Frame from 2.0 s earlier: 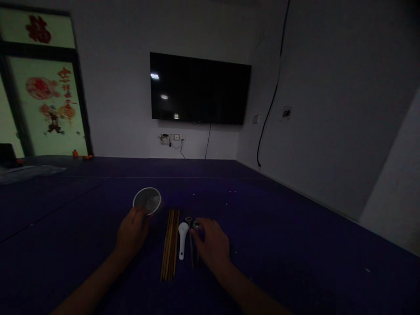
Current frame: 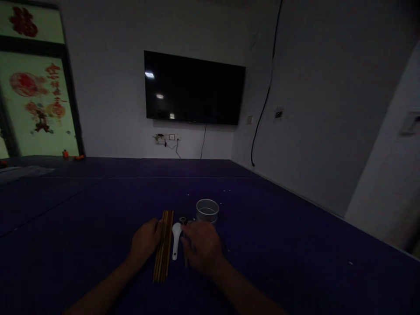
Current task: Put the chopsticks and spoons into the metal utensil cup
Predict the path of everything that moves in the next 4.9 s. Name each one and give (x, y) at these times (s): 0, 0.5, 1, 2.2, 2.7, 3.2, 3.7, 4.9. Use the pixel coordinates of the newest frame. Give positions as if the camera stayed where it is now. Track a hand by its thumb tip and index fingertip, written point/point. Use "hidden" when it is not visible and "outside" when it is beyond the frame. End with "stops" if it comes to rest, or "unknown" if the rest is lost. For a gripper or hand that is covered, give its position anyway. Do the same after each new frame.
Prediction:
left hand: (163, 222)/(161, 232) (161, 228)/(161, 239) (163, 232)/(161, 241) (162, 234)/(160, 242) stops
right hand: (184, 239)/(179, 231) (177, 249)/(181, 258) (178, 248)/(183, 257) (176, 253)/(181, 260) (176, 254)/(181, 261) (176, 254)/(181, 262) (174, 255)/(180, 261) (174, 257)/(179, 263)

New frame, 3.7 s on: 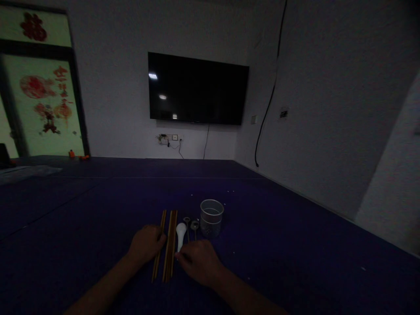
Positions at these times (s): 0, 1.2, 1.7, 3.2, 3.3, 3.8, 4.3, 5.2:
right hand: (177, 256)/(182, 262) (176, 258)/(182, 264) (176, 260)/(180, 265) (175, 263)/(175, 262) stops

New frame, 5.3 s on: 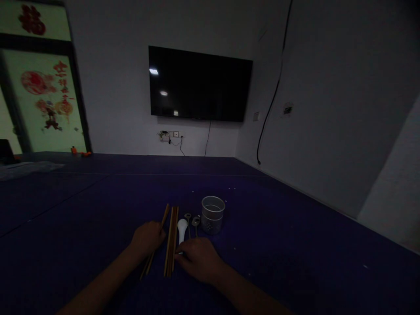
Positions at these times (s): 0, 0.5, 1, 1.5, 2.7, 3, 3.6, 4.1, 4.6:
pair of wooden chopsticks: (156, 240) (156, 238) (155, 235) (182, 228) (238, 197) (232, 199) stops
left hand: (162, 231)/(159, 237) (161, 232)/(159, 237) (159, 227)/(158, 235) (176, 234)/(172, 240) (174, 227)/(173, 235) (174, 227)/(174, 237) (174, 228)/(173, 236) (174, 228)/(173, 235) (173, 229)/(168, 239)
right hand: (176, 258)/(175, 257) (177, 257)/(176, 259) (178, 254)/(179, 259) (179, 247)/(179, 234) (233, 196)/(228, 200) (227, 199)/(223, 205) (224, 201)/(221, 204) (237, 205)/(255, 193) (184, 256)/(182, 263)

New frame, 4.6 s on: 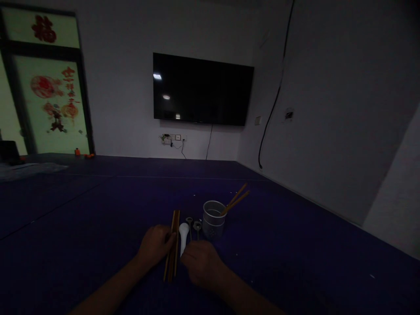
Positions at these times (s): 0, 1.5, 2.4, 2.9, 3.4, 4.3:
left hand: (174, 233)/(169, 243) (169, 238)/(166, 246) (169, 235)/(164, 245) (169, 235)/(164, 245) (170, 234)/(165, 243) (167, 239)/(163, 242)

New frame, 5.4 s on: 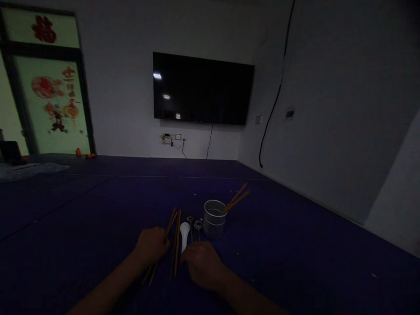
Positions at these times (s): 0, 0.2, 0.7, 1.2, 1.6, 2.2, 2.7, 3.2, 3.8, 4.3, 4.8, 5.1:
pair of wooden chopsticks: (162, 246) (162, 244) (169, 236) (184, 251) (238, 210) (231, 201) stops
left hand: (166, 240)/(163, 243) (166, 238)/(161, 242) (175, 225)/(172, 237) (191, 240)/(191, 258) (178, 226)/(175, 242) (183, 233)/(177, 248) (184, 235)/(178, 249) (184, 236)/(177, 250) (180, 237)/(176, 248) (180, 238)/(175, 247) (178, 238)/(175, 248) (177, 239)/(175, 248)
right hand: (191, 265)/(180, 267) (191, 264)/(180, 265) (190, 245)/(184, 248) (189, 228)/(185, 242) (236, 209)/(227, 209) (226, 203)/(226, 214) (225, 205)/(233, 199) (232, 204)/(250, 193) (181, 259)/(180, 266) (181, 252)/(187, 263) stops

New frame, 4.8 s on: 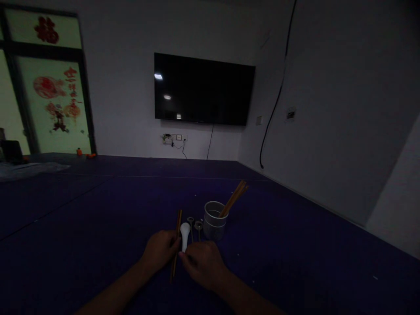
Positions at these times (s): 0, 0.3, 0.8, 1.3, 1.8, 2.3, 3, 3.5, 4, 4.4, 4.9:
right hand: (180, 253)/(187, 264) (180, 253)/(186, 264) (179, 256)/(186, 266) (179, 259)/(184, 266) (178, 260)/(183, 265) (178, 259)/(184, 266) (177, 263)/(184, 267) (177, 265)/(183, 268) (175, 268)/(182, 270) stops

